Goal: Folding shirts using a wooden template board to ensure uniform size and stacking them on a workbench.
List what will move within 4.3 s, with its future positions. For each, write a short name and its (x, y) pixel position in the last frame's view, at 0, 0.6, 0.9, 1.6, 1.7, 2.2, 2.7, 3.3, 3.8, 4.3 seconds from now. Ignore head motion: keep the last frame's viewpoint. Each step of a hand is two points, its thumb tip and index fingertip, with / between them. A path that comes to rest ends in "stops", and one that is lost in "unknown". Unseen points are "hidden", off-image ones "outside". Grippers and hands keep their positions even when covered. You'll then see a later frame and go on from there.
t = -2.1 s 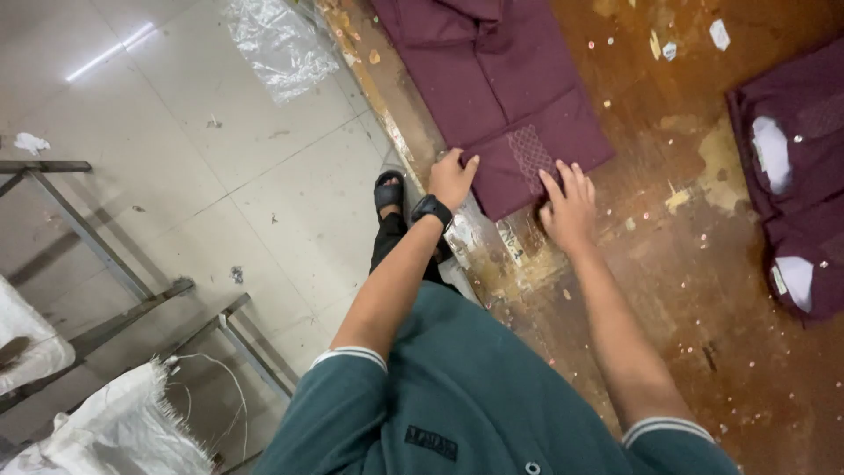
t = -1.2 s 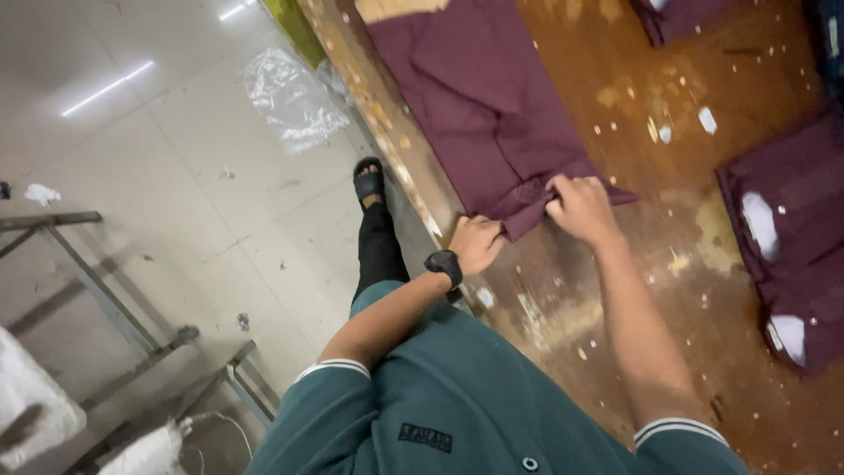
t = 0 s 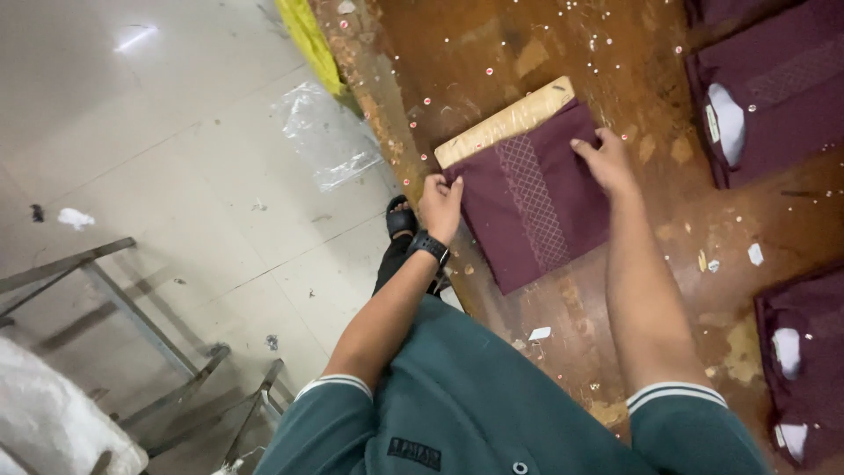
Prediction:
maroon embroidered shirt: (530, 201) (529, 199) (523, 202) (516, 187) (517, 189) (524, 215) (522, 201) (521, 198) (519, 190) (547, 235)
wooden template board: (505, 124) (521, 276) (513, 275) (508, 261) (512, 262) (521, 276) (528, 301) (652, 336) (679, 306) (679, 306)
left hand: (457, 179)/(444, 182) (452, 271)/(466, 260) (457, 266)/(453, 254) (459, 251)/(451, 239) (460, 253)/(451, 239) (471, 225)/(472, 206) (472, 215)/(476, 195) (470, 224)/(474, 204) (467, 237)/(450, 210) (479, 239)/(470, 224)
right hand: (570, 144)/(582, 137) (601, 253)/(587, 225) (578, 256)/(584, 245) (572, 229)/(583, 224) (577, 233)/(586, 228) (515, 292)/(512, 283) (527, 337)/(527, 332) (600, 383)/(601, 379) (579, 209)/(595, 201) (559, 275)/(568, 277)

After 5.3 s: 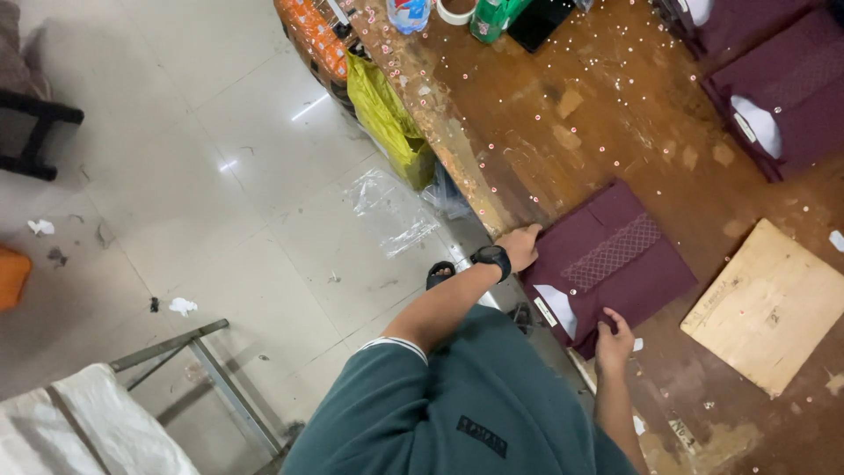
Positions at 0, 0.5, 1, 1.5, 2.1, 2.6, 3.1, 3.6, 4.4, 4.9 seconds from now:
maroon embroidered shirt: (607, 267) (609, 257) (650, 237) (655, 249) (651, 243) (649, 242) (651, 250) (652, 247) (653, 254) (654, 257)
left hand: (535, 250)/(539, 228) (538, 241)/(544, 221) (575, 226)/(584, 206) (566, 243)/(578, 224) (567, 243)/(583, 223) (566, 249)/(581, 237) (555, 249)/(560, 243) (567, 246)/(580, 239) stops
right hand: (601, 323)/(606, 308) (603, 308)/(614, 296) (640, 290)/(655, 277) (642, 313)/(644, 300) (635, 311)/(642, 297) (632, 311)/(641, 297) (633, 310)/(646, 297) (638, 308)/(643, 298) stops

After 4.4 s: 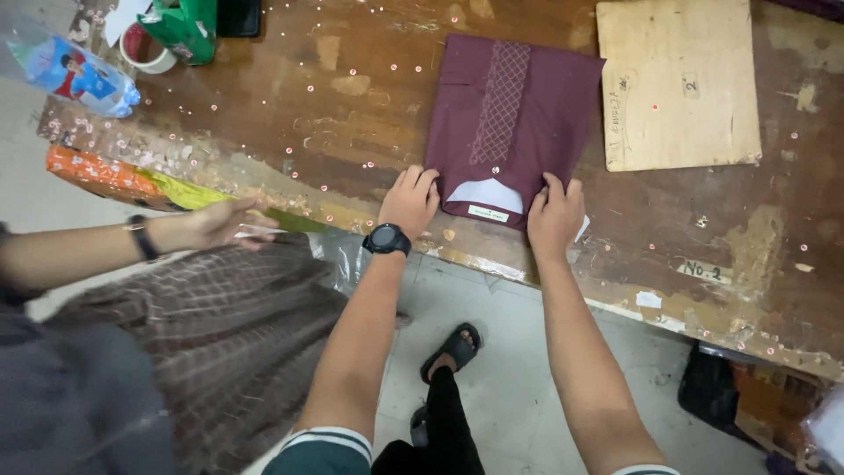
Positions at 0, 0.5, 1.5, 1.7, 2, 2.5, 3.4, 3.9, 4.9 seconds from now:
maroon embroidered shirt: (509, 129) (512, 131) (503, 149) (505, 148) (506, 148) (507, 149) (512, 143) (516, 129) (513, 126)

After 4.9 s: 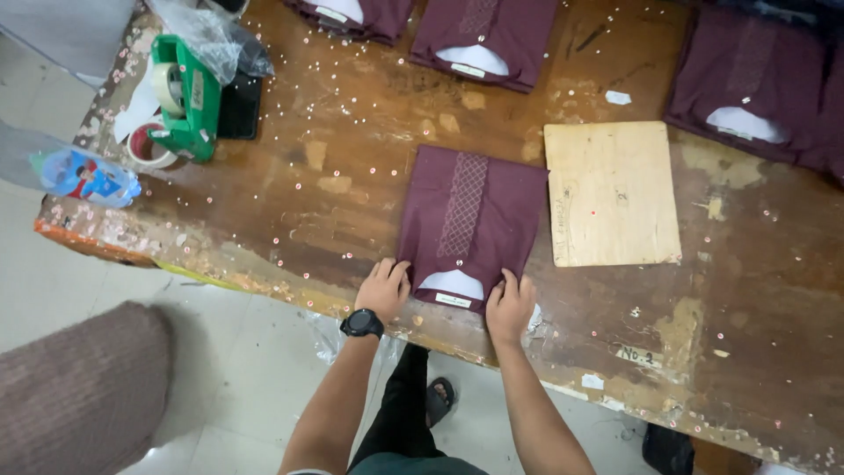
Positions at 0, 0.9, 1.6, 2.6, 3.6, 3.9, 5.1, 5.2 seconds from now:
maroon embroidered shirt: (472, 227) (472, 151) (485, 110) (521, 198) outside outside (443, 86) hidden
left hand: (403, 278)/(406, 263) (413, 208)/(418, 195) (423, 175)/(429, 162) (421, 262)/(409, 246) outside (415, 41)/(422, 31) (393, 396)/(379, 379) (391, 462)/(375, 452)
right hand: (504, 283)/(503, 272) (513, 221)/(515, 207) (526, 189)/(526, 173) (549, 260)/(538, 247) (565, 6)/outside (526, 73)/(522, 56) (418, 374)/(403, 357) (416, 413)/(401, 396)

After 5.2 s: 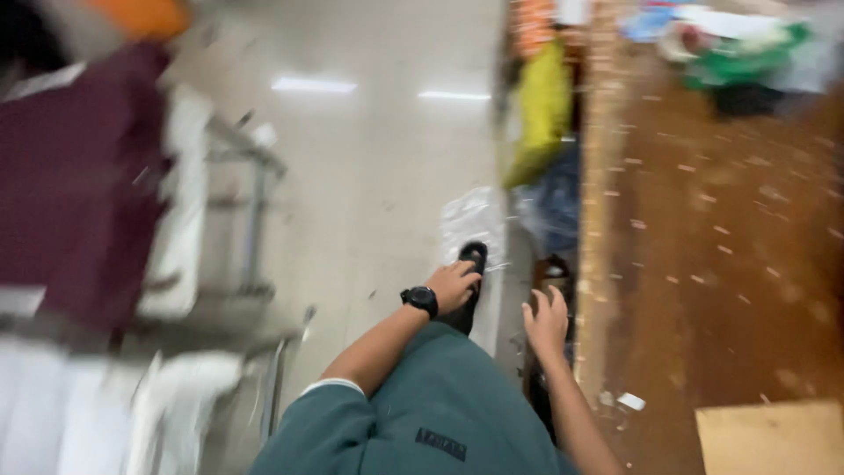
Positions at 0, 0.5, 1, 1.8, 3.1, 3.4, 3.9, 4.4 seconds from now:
maroon embroidered shirt: (76, 191) (76, 191) (76, 191) (82, 173) (48, 151) (67, 138) (108, 132) (242, 113)
left hand: (471, 291)/(480, 276) (202, 267)/(197, 261) (135, 246)/(135, 243) (113, 247)/(122, 251) outside (13, 206)/(12, 203) (32, 198)/(45, 197) (100, 122)/(109, 115)
right hand: (526, 305)/(535, 290) (359, 279)/(364, 267) (170, 189)/(175, 180) (143, 82)/(173, 80) (125, 26)/(114, 27) (157, 35)/(147, 27) (235, 89)/(236, 58) (392, 171)/(396, 154)

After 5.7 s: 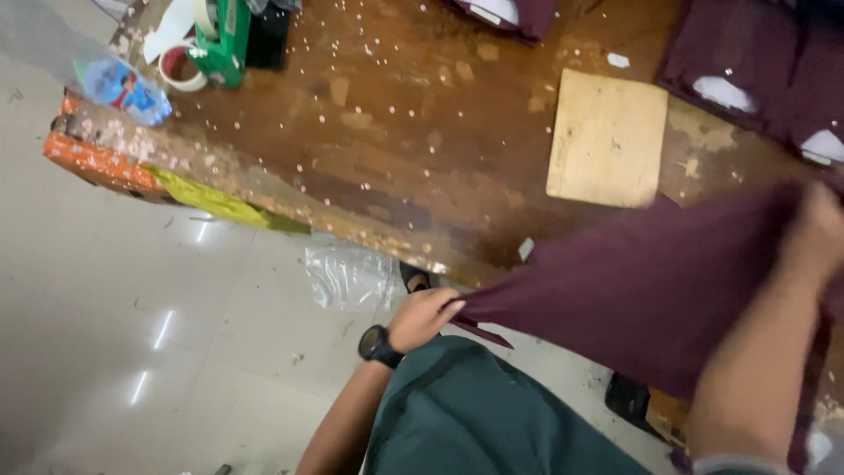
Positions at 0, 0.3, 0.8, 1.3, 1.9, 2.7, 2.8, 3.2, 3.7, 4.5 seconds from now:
wooden template board: (607, 139) (607, 139) (607, 139) (607, 139) (607, 139) (794, 203) (709, 186) (568, 184) (401, 158) (407, 158)
maroon embroidered shirt: (659, 290) (520, 185) (501, 184) (511, 182) stops
left hand: (462, 303)/(456, 308) (365, 243)/(361, 235) (418, 141)/(417, 117) (428, 137)/(421, 114) (565, 176)/(564, 155) (527, 166)/(531, 149) (481, 168)/(484, 149) (367, 179)/(362, 160) (331, 168)/(321, 156) (333, 165)/(326, 151)
right hand: (807, 202)/(803, 182) (475, 71)/(489, 32) (575, 211)/(598, 197) (614, 226)/(630, 211) (654, 179)/(654, 189) outside (748, 250)/(754, 248) (619, 208)/(621, 212) (447, 125)/(453, 113) (460, 235)/(472, 215)

